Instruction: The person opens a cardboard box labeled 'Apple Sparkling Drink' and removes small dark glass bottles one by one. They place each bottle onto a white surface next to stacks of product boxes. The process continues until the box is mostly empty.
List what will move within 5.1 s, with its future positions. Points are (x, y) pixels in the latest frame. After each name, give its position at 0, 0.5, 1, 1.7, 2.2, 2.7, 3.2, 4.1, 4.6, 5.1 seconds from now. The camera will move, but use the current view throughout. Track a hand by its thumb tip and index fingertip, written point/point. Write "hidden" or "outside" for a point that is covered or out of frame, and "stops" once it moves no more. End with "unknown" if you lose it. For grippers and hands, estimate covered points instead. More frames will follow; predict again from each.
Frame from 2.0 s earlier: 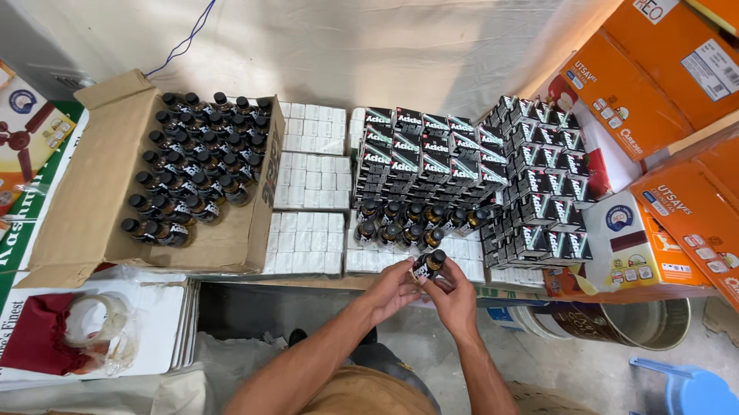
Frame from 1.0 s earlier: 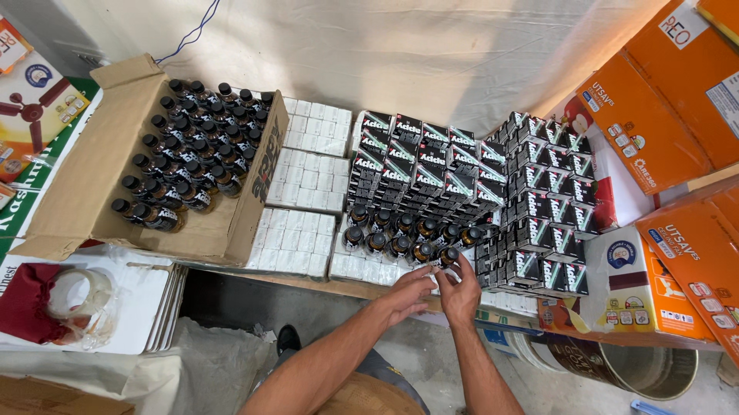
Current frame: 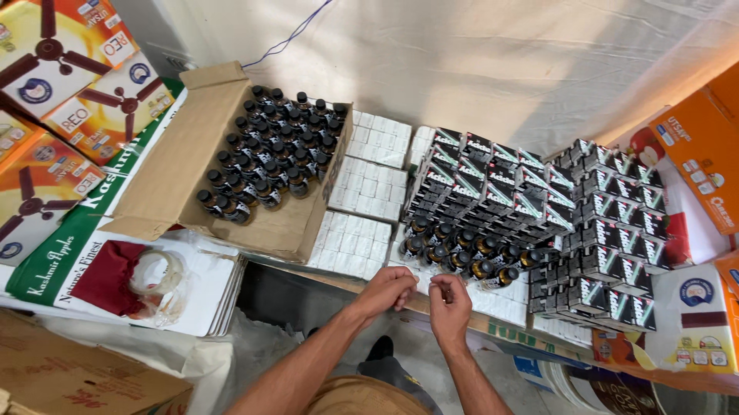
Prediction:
small dark glass bottle: (298, 182) (298, 182) (298, 176) (296, 180) (317, 164) (397, 221) (445, 296) (525, 287) stops
left hand: (416, 279)/(411, 291) (302, 229)/(298, 245) (263, 202)/(266, 192) (256, 174)/(270, 179) (293, 174)/(299, 164) (377, 225)/(385, 222) (432, 292)/(434, 293) (528, 319)/(510, 292) (510, 313)/(498, 292) (434, 293)/(440, 283)
right hand: (435, 285)/(432, 282) (329, 227)/(327, 213) (291, 170)/(285, 149) (283, 175)/(282, 159) (298, 150)/(303, 129) (385, 236)/(394, 201) (443, 305)/(457, 284) (514, 295)/(535, 282) (519, 302)/(543, 289) (445, 307)/(447, 291)

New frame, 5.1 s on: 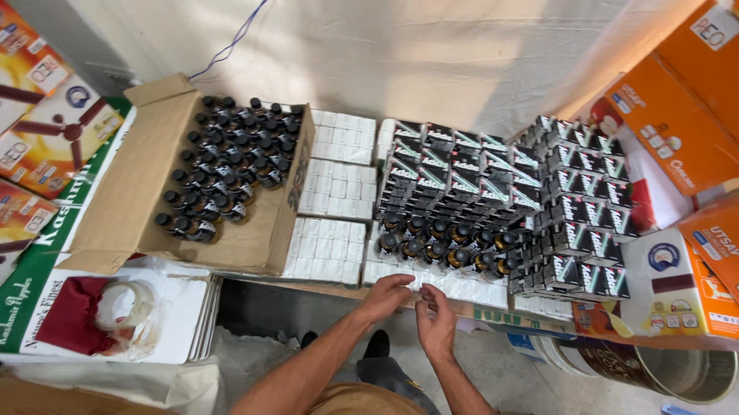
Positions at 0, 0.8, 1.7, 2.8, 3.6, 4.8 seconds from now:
small dark glass bottle: (231, 207) (231, 207) (217, 206) (373, 262) (380, 270) hidden
left hand: (409, 289)/(415, 278) (208, 232)/(197, 203) (213, 216)/(198, 190) (366, 275)/(364, 249) (369, 286)/(370, 258) (223, 203)/(225, 188)
right hand: (422, 302)/(423, 285) (223, 205)/(221, 179) (198, 199)/(202, 180) (365, 276)/(383, 256) (374, 282)/(390, 260) (252, 181)/(242, 171)

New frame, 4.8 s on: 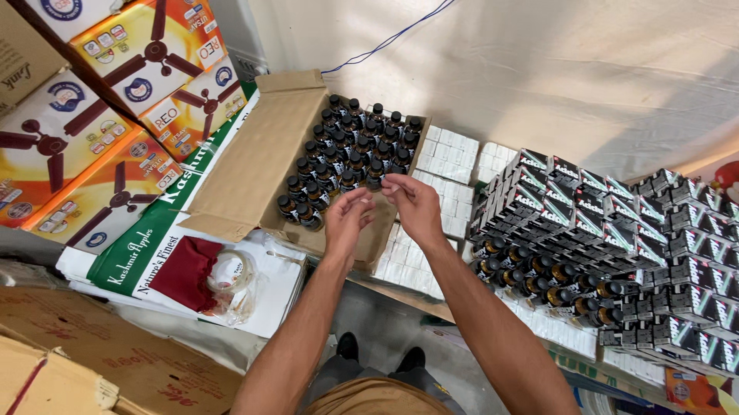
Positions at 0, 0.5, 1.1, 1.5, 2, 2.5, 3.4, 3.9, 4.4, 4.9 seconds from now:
small dark glass bottle: (375, 174) (344, 186) (370, 174) (451, 209) (525, 296) (519, 312) (506, 302) stops
left hand: (366, 202)/(367, 189) (324, 185)/(337, 191) (357, 183)/(358, 160) (437, 215)/(440, 194) (510, 296)/(516, 281) (490, 318)/(487, 319) (479, 309)/(462, 296) (470, 288)/(473, 288) (357, 242)/(363, 239) (291, 224)/(292, 217)
right hand: (396, 187)/(386, 176) (342, 185)/(342, 167) (369, 169)/(378, 152) (455, 209)/(464, 186) (520, 312)/(539, 287) (516, 324)/(531, 305) (509, 322)/(527, 300) (528, 302)/(528, 291) (413, 247)/(409, 238) (318, 221)/(314, 204)

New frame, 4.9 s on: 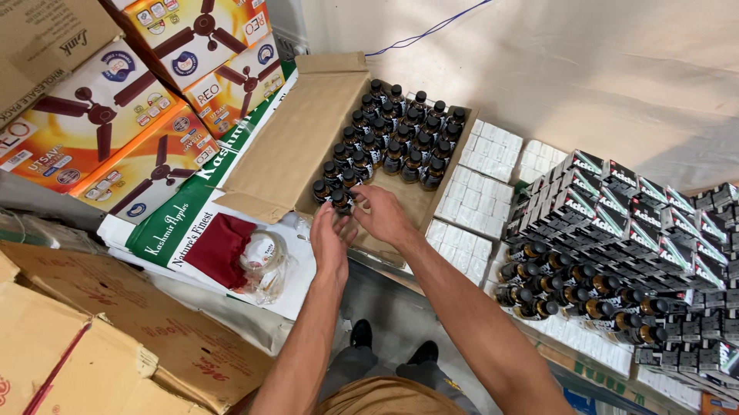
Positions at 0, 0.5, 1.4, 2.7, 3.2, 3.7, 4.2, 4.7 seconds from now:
small dark glass bottle: (342, 202) (341, 210) (432, 192) (602, 329) (569, 322) stops
left hand: (331, 210)/(330, 202) (320, 210)/(327, 202) (417, 199)/(423, 195) (560, 326)/(553, 330) (548, 327)/(536, 328) (550, 322)/(557, 333) (496, 248)/(507, 248) (359, 204)/(367, 203)
right hand: (357, 209)/(352, 191) (345, 209)/(343, 196) (447, 189)/(453, 172) (597, 343)/(616, 324) (573, 337)/(587, 316) (605, 343)/(603, 331) (533, 246)/(530, 237) (385, 195)/(381, 181)

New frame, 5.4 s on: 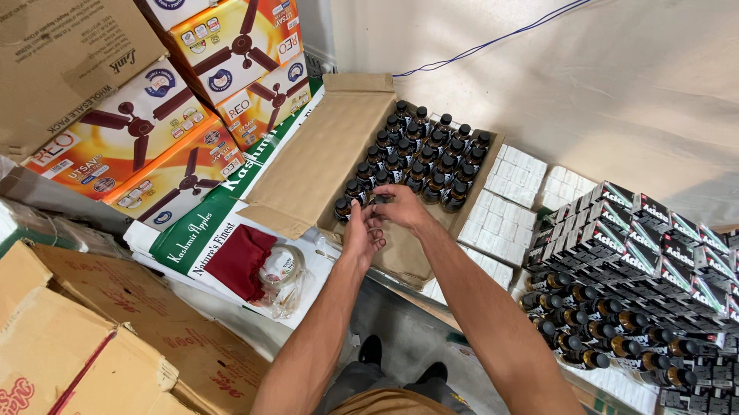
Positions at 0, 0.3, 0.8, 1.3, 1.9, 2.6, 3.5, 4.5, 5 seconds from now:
small dark glass bottle: (372, 207) (394, 208) (455, 219) (564, 298) (650, 379) (615, 372) hidden (622, 375) (622, 375)
small dark glass bottle: (343, 209) (343, 209) (343, 209) (343, 209) (343, 209) (343, 209) (343, 209) (342, 212) (363, 221)
left hand: (354, 202)/(377, 208) (391, 214)/(384, 198) (446, 232)/(441, 216) (553, 309)/(547, 287) (630, 384)/(646, 367) (607, 382)/(629, 366) (517, 289)/(525, 274) (308, 201)/(319, 204) (333, 208)/(340, 206)
right hand: (374, 207)/(375, 191) (393, 202)/(397, 187) (469, 203)/(469, 194) (564, 320)/(584, 291) (644, 396)/(671, 378) (608, 388)/(636, 369) (526, 304)/(529, 286) (341, 211)/(346, 189) (359, 217)/(360, 202)

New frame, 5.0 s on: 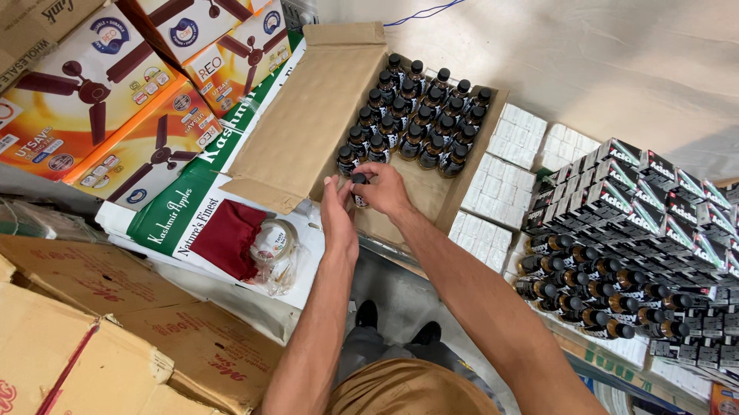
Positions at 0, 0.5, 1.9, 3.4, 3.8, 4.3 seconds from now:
small dark glass bottle: (358, 191) (419, 192) (663, 349) (639, 346) stops
left hand: (327, 179)/(334, 176) (408, 194)/(413, 180) (687, 364)/(667, 351) (568, 284)/(576, 282) (429, 213)/(438, 210) (318, 163)/(327, 159)
right hand: (354, 187)/(354, 171) (424, 174)/(428, 156) (682, 369)/(704, 353) (625, 313)/(629, 296) (489, 232)/(486, 215) (356, 161)/(353, 138)

